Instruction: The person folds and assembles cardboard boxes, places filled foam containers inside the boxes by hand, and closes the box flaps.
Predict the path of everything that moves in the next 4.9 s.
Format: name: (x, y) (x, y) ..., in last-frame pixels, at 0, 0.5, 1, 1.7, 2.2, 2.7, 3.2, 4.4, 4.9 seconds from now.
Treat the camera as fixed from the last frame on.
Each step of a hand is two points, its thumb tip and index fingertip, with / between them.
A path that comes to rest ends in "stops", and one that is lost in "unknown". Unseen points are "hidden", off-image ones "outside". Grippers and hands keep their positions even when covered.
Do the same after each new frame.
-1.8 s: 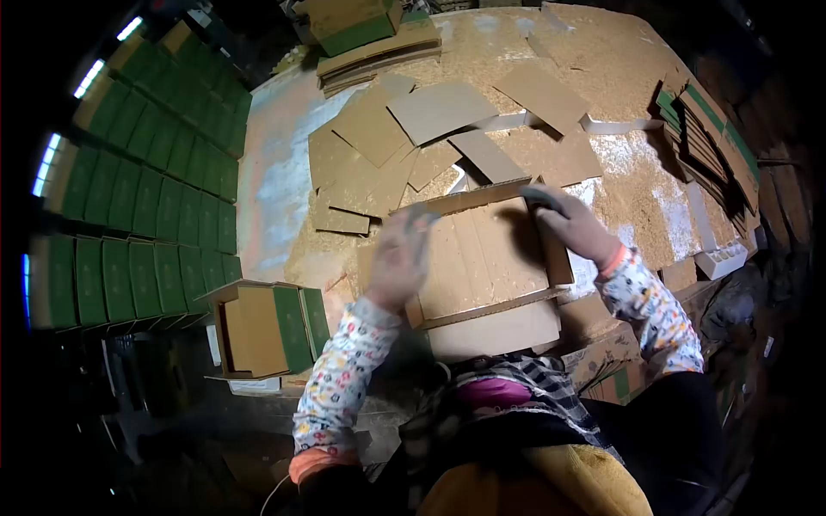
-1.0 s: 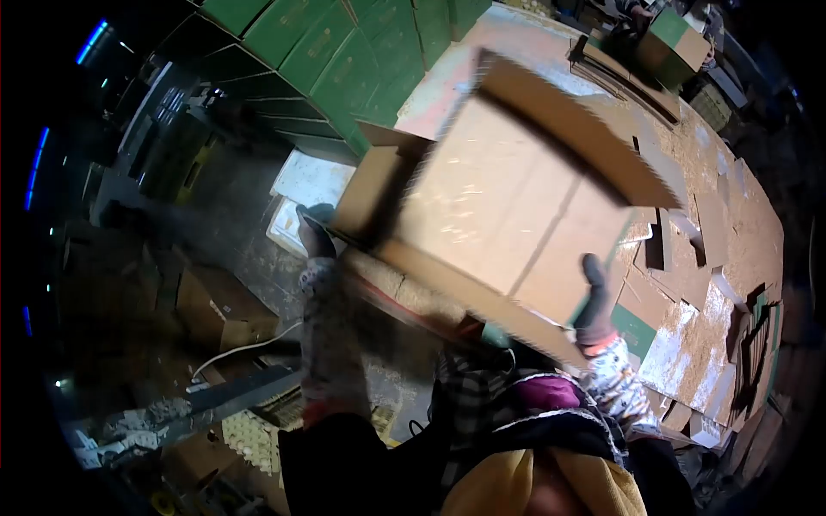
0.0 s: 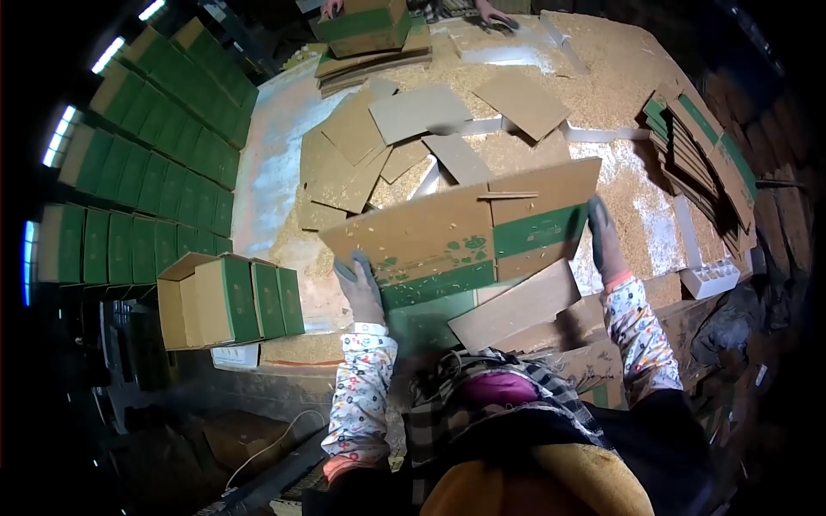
green and brown cardboard box: (465, 239) (501, 250) (473, 273) (469, 233) (463, 240) (465, 238) (472, 232) (481, 223) (481, 223)
white foam tray filled with husks: (607, 110) (607, 110) (607, 110) (607, 110) (596, 116) (613, 163) (536, 185) hidden hidden
brown cardboard sheet: hidden hidden hidden hidden hidden hidden (341, 132) (472, 220) (476, 231)
left hand: (361, 258)/(346, 249) (439, 285)/(428, 258) (437, 270)/(382, 236) (385, 231)/(368, 206) (402, 215)/(394, 188) (402, 215)/(393, 190) (413, 174)/(412, 166) (458, 269)/(462, 248) (421, 216)/(400, 213)
right hand: (588, 218)/(587, 200) (555, 199)/(565, 182) (512, 258)/(519, 201) (509, 214)/(526, 198) (572, 125)/(572, 142) (629, 189)/(631, 191) (597, 211)/(593, 182) (484, 246)/(488, 213) (543, 208)/(539, 190)

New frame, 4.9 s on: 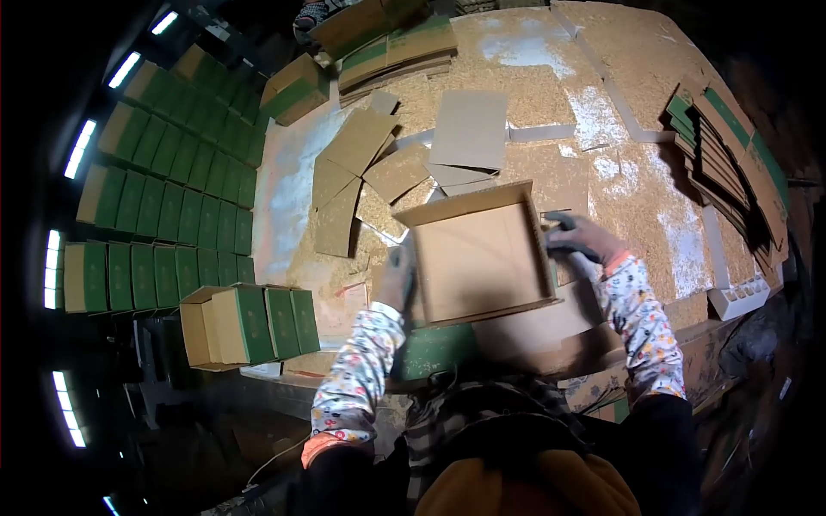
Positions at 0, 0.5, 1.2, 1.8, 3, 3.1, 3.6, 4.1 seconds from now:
green and brown cardboard box: (478, 255) (422, 271) (199, 321) stops
green and brown cardboard box: (452, 339) (452, 339) (452, 339) (462, 284) (448, 275) (449, 278) (457, 280) (434, 285)
brown cardboard sheet: (475, 262) (441, 258) hidden hidden hidden hidden hidden hidden
left hand: (415, 250)/(397, 244) (279, 323)/(271, 313) (219, 356)/(219, 355) (359, 292)/(359, 290) (406, 300)/(373, 267) (410, 297)/(376, 266) (384, 327)/(368, 292) (368, 265)/(356, 239)
right hand: (544, 239)/(543, 216) (478, 269)/(473, 258) (240, 329)/(250, 319) (557, 241)/(554, 229) (478, 226)/(498, 197) (466, 253)/(482, 200) (545, 241)/(519, 235) (568, 182)/(565, 180)

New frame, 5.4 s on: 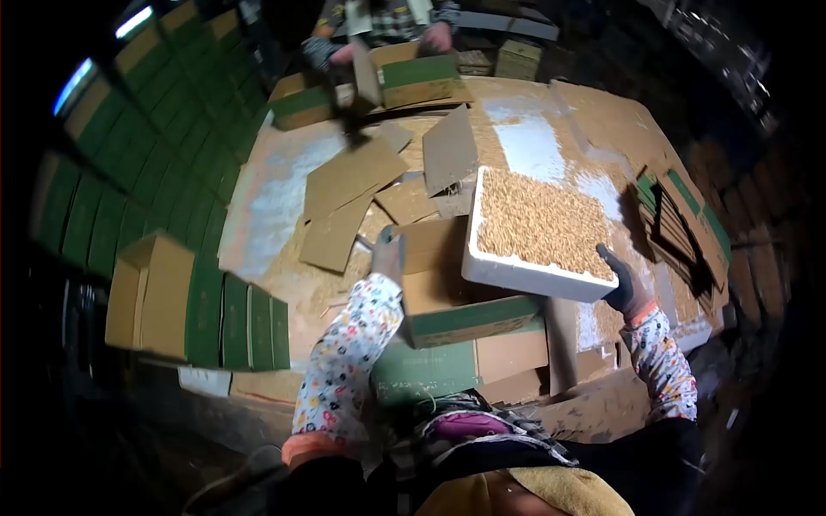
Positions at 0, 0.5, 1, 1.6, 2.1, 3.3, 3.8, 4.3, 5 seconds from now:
green and brown cardboard box: (465, 281) (476, 292) (471, 287) (467, 292) (374, 248) (136, 287) stops
green and brown cardboard box: (458, 359) (458, 359) (458, 359) (458, 359) (458, 359) (461, 316) (460, 285) (451, 311) (457, 316)
white foam tray filled with husks: (542, 235) (482, 295) hidden hidden hidden hidden hidden hidden hidden
brown cardboard sheet: (336, 232) (332, 233) (469, 279) (445, 302) (367, 225) hidden hidden hidden hidden
left hand: (398, 232)/(401, 227) (360, 251)/(334, 229) (445, 326)/(451, 319) (437, 308)/(412, 302) (218, 376)/(189, 363) (374, 316)/(367, 314) (362, 275)/(350, 256) (437, 388)/(432, 348) (406, 312)/(415, 320)
right hand: (589, 285)/(596, 253) (522, 291)/(529, 274) (560, 249)/(574, 221) (502, 287)/(505, 267) (449, 266)/(427, 259) (560, 291)/(557, 284) (570, 254)/(586, 254) (487, 273)/(536, 237) (511, 317)/(524, 290)

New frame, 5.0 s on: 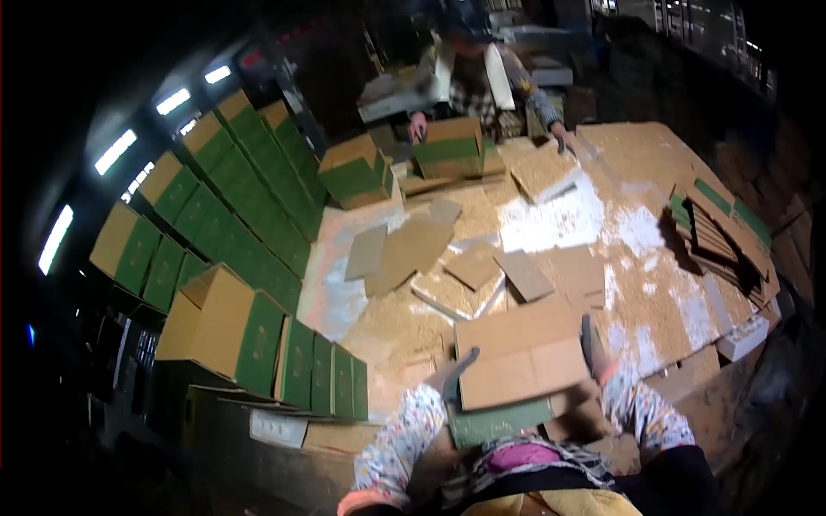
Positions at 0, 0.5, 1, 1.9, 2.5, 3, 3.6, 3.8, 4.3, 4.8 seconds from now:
green and brown cardboard box: (520, 355) (494, 355) (481, 337) (526, 342) (510, 331) (506, 345) (504, 341) (507, 336) (495, 344) (193, 301)
white foam tray filled with husks: (458, 284) (458, 284) (451, 284) (535, 286) (508, 338) (508, 338) hidden hidden hidden hidden
brown cardboard sheet: hidden (568, 275) (568, 275) (568, 275) (568, 275) (581, 228) (496, 340) (504, 337) (481, 350) (149, 299)
left hand: (475, 351)/(483, 362) (442, 343)/(423, 324) (452, 346)/(440, 320) (452, 305)/(454, 296) (454, 321)/(449, 309) (453, 322)/(446, 315) (489, 369)/(494, 343) (456, 331)/(450, 310) (438, 352)/(446, 360) (177, 377)/(174, 369)
right hand: (568, 350)/(577, 325) (523, 323)/(536, 310) (475, 310)/(477, 310) (596, 295)/(583, 273) (565, 304)/(568, 286) (600, 244)/(604, 220) (511, 371)/(509, 338) (551, 302)/(546, 282) (533, 332)/(536, 323) (212, 287)/(238, 265)

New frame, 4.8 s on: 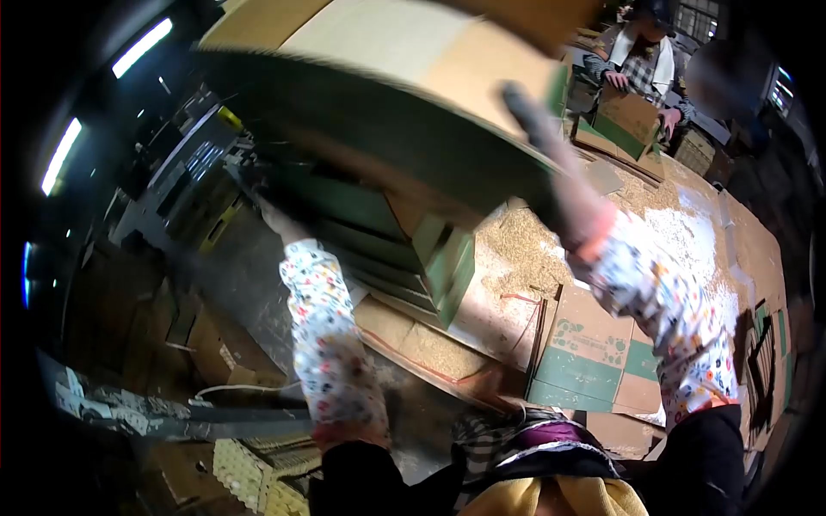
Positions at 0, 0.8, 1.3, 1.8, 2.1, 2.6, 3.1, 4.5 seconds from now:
green and brown cardboard box: (400, 97) (369, 119) stops
green and brown cardboard box: (600, 355) (598, 359) (690, 344) (701, 372) (682, 357) (654, 364) (681, 361) (660, 358)
white foam tray filled with husks: (710, 410) (710, 410) (710, 410) (710, 410) (710, 410) (710, 410) (710, 410) (720, 394)
left hand: (262, 187)/(259, 177) (553, 327)/(523, 328) (645, 301)/(645, 285) (685, 377)/(679, 360) (679, 371)/(681, 318) (622, 346)/(630, 330) (672, 324)/(667, 292) (658, 308)/(657, 298)
right hand: (532, 96)/(517, 97) (648, 379)/(667, 372) (732, 365)/(738, 352) (737, 363)/(739, 355) (699, 357)/(702, 343) (684, 378)/(690, 367) (703, 360)/(697, 357) (728, 427)/(729, 417)

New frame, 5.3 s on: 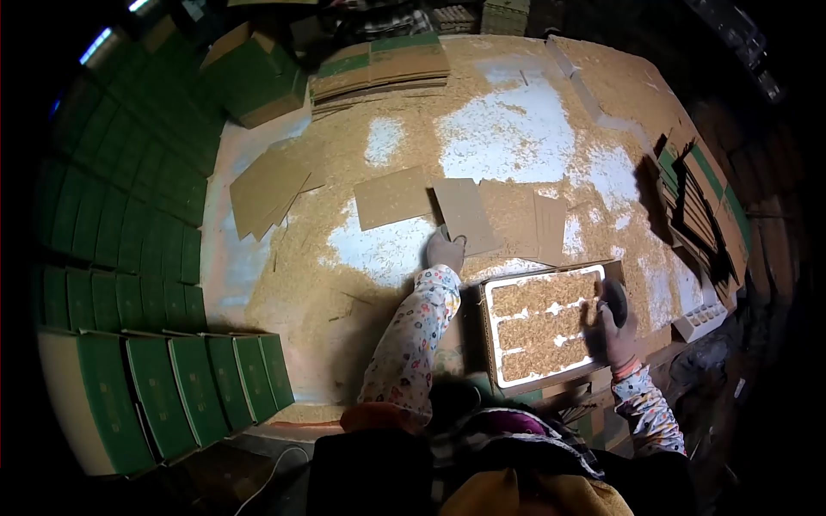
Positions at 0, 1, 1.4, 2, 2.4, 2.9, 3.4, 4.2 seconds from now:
green and brown cardboard box: (551, 328) (554, 325) (574, 332) (533, 326) (195, 349) hidden hidden hidden
green and brown cardboard box: (500, 378) (500, 378) (500, 378) (500, 378) (500, 378) (500, 378) (500, 341) (577, 334)
white foam tray filled with husks: (549, 326) (569, 314) hidden hidden hidden hidden hidden hidden
gray cardboard sheet: (465, 215) (539, 328) (569, 332) (520, 331) (98, 319) hidden hidden hidden
left hand: (460, 236)/(448, 226) (546, 363)/(546, 325) (516, 320)/(518, 302) (456, 321)/(457, 319) unknown
right hand: (604, 310)/(613, 287) (576, 333)/(575, 303) (616, 309)/(608, 283) (588, 318)/(580, 296) (410, 434)/(357, 380) (100, 445)/(128, 425) (582, 312)/(592, 303) (623, 307)/(641, 271)

